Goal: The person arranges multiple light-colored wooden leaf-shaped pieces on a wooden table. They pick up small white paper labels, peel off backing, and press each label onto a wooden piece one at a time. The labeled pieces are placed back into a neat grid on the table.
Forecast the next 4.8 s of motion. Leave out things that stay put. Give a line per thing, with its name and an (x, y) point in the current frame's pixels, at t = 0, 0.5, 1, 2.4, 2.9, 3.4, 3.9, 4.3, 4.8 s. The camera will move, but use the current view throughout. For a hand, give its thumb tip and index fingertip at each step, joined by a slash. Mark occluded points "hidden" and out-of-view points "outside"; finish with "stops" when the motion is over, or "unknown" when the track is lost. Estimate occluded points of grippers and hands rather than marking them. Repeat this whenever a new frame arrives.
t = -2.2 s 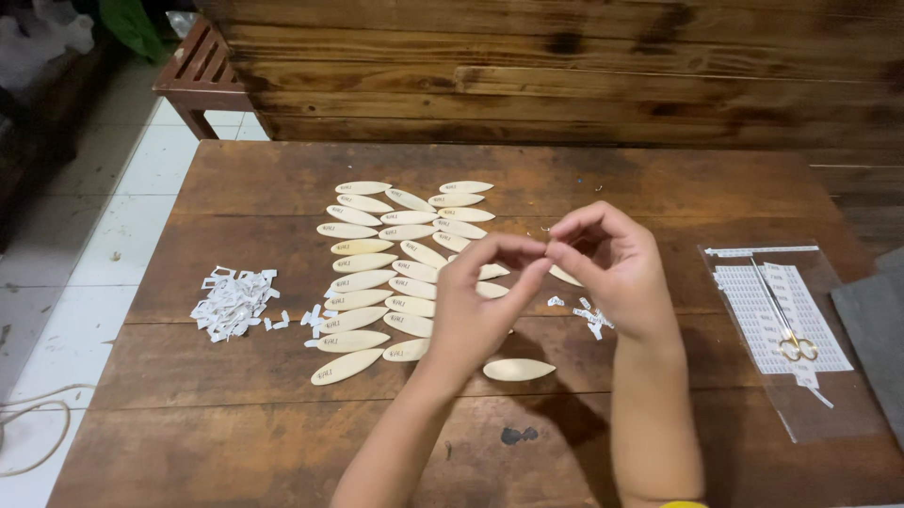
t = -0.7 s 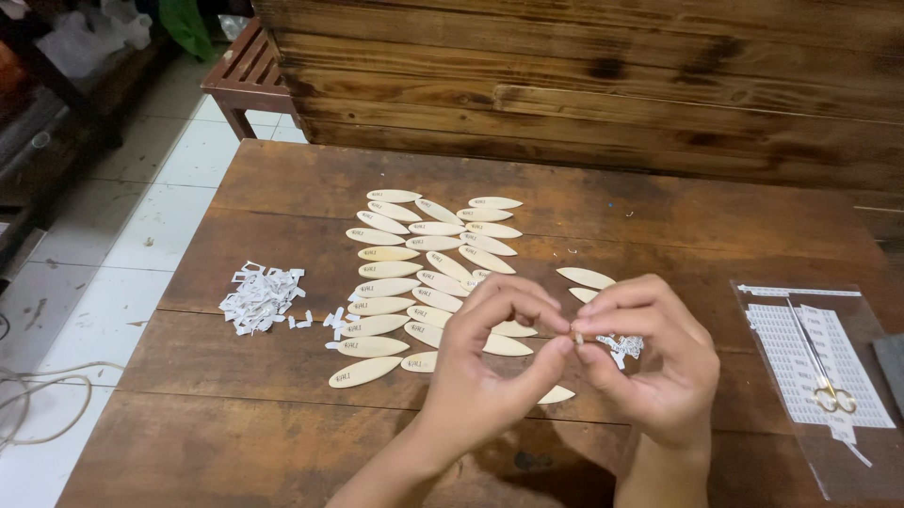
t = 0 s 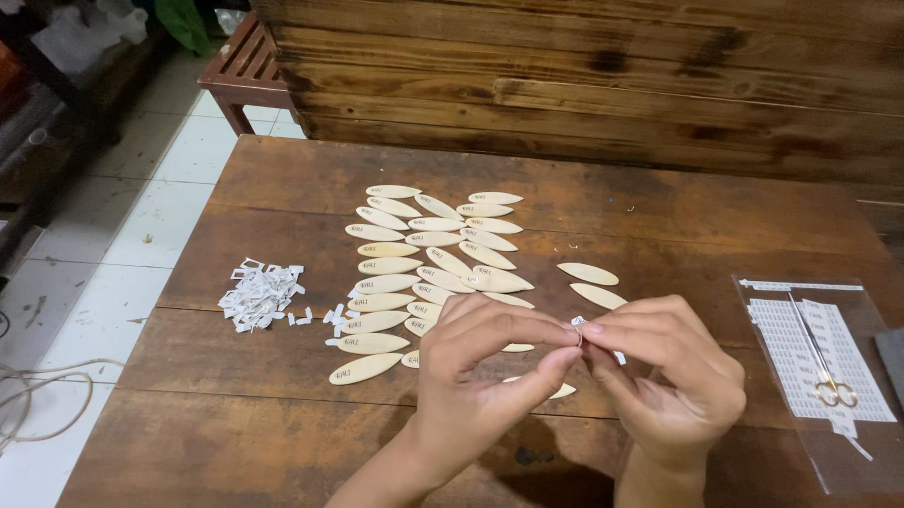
small white paper label: (581, 337) (582, 344) (586, 345) (565, 306) (567, 285) (567, 281) (558, 269) hidden hidden
left hand: (578, 345)/(569, 344) (574, 349)/(570, 344) (584, 353)/(574, 350) (560, 313)/(552, 305) (562, 294)/(562, 285) (563, 285)/(562, 279) (556, 271)/(552, 260) (495, 381)/(494, 356) (472, 405)/(482, 370)
right hand: (582, 335)/(589, 333) (581, 356)/(587, 343) (590, 349)/(590, 346) (580, 319)/(582, 321) (593, 283)/(586, 277) (573, 286)/(574, 279) (574, 270)/(573, 272) (602, 271)/(601, 259) (552, 404)/(566, 336)

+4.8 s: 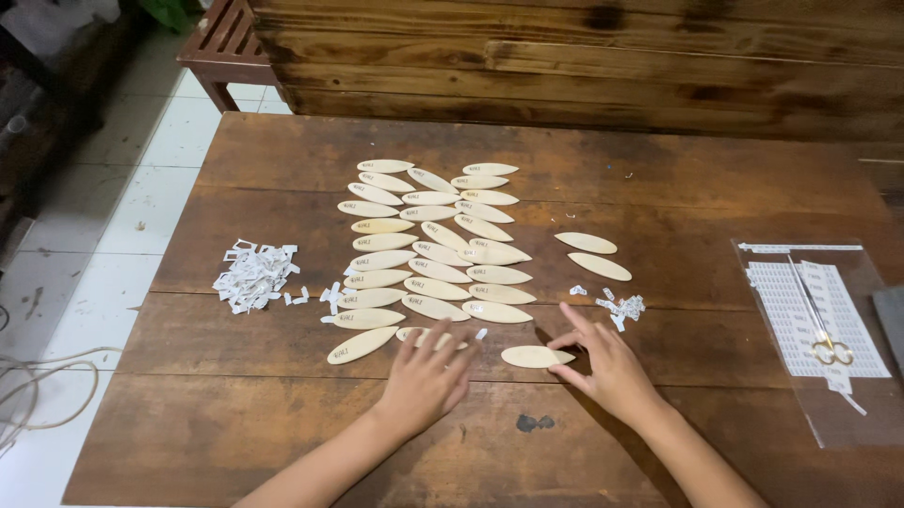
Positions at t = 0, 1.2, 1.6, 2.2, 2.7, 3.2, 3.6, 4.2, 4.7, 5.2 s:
leaf-shaped wooden piece: (537, 357) (507, 282) (590, 236) (612, 198) (613, 192) (610, 194) (602, 190) (585, 188) (569, 186) (565, 190)
small white paper label: hidden (474, 270) (500, 252) (569, 202) (574, 201) (572, 204) (562, 202) (544, 201) hidden hidden
left hand: (470, 376)/(479, 342) (462, 295)/(464, 270) (537, 256)/(549, 233) (549, 245)/(560, 222) (567, 271)/(577, 234) (567, 272)/(577, 238) (565, 272)/(573, 238) (560, 263)/(566, 240) (554, 266)/(558, 246) (554, 269)/(560, 250)
right hand: (550, 372)/(563, 304) (525, 302)/(532, 278) (595, 266)/(656, 212) (586, 243)/(590, 244) (589, 253)/(595, 254) (584, 253)/(592, 256) (581, 251)/(588, 255) (572, 253)/(580, 256) (566, 254)/(573, 255) (565, 255)/(577, 258)

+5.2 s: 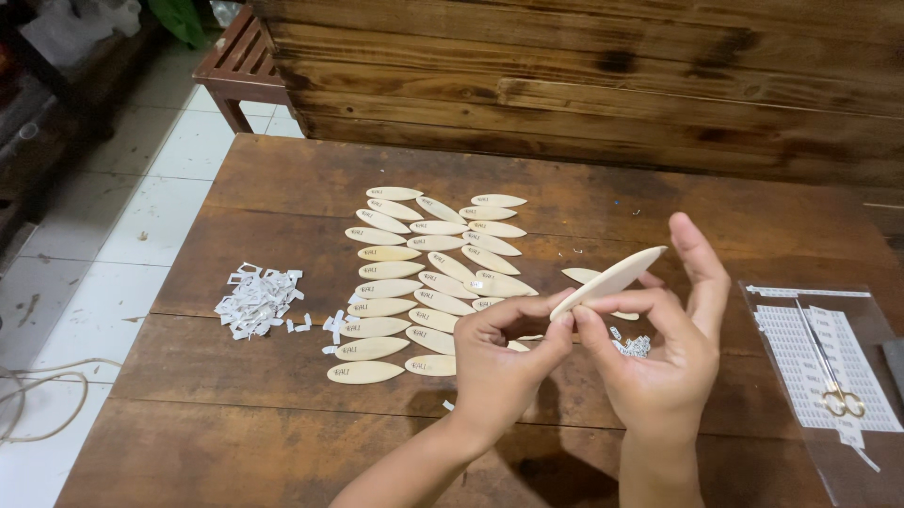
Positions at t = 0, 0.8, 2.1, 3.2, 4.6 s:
leaf-shaped wooden piece: (607, 282) (578, 283) (545, 219) (555, 226) (555, 226)
leaf-shaped wooden piece: (621, 312) (621, 312) (621, 312) (575, 396) (532, 414)
leaf-shaped wooden piece: (583, 275) (583, 275) (583, 275) (583, 275) (571, 383)
left hand: (568, 318)/(575, 300) (561, 287)/(560, 284) (354, 209)/(364, 199) (414, 216)/(419, 196) (521, 427)/(517, 398)
right hand: (581, 307)/(594, 312) (584, 276)/(636, 264) (546, 230)/(544, 202) (581, 391)/(580, 392) (592, 389)/(591, 380)

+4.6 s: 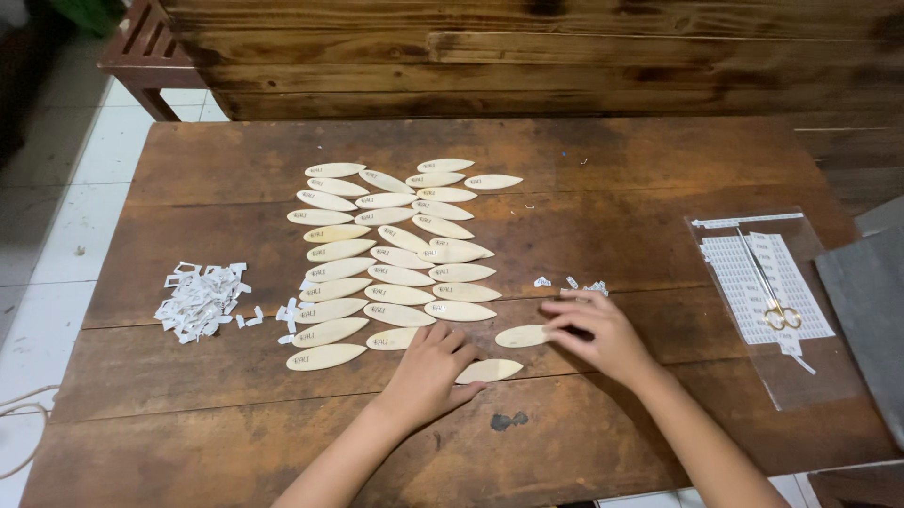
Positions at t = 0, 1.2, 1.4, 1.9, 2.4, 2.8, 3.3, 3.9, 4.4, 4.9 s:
small white paper label: hidden (557, 235) (541, 223) (512, 261) (529, 281) (526, 258) (520, 266) (530, 306) stops
left hand: (485, 386)/(478, 358) (507, 286)/(521, 270) (522, 254)/(543, 230) (511, 267)/(527, 242) (529, 279)/(526, 272) (517, 279)/(519, 275) (513, 281)/(511, 268) (524, 309)/(517, 293) (523, 310)/(516, 297) (524, 314)/(518, 306)
right hand: (549, 339)/(548, 331) (559, 237)/(559, 236) (541, 218)/(543, 226) (520, 260)/(521, 267) (531, 277)/(540, 269) (538, 264)/(541, 266) (530, 275)/(530, 268) (537, 309)/(541, 295) (537, 310)/(540, 297) (540, 326)/(541, 308)

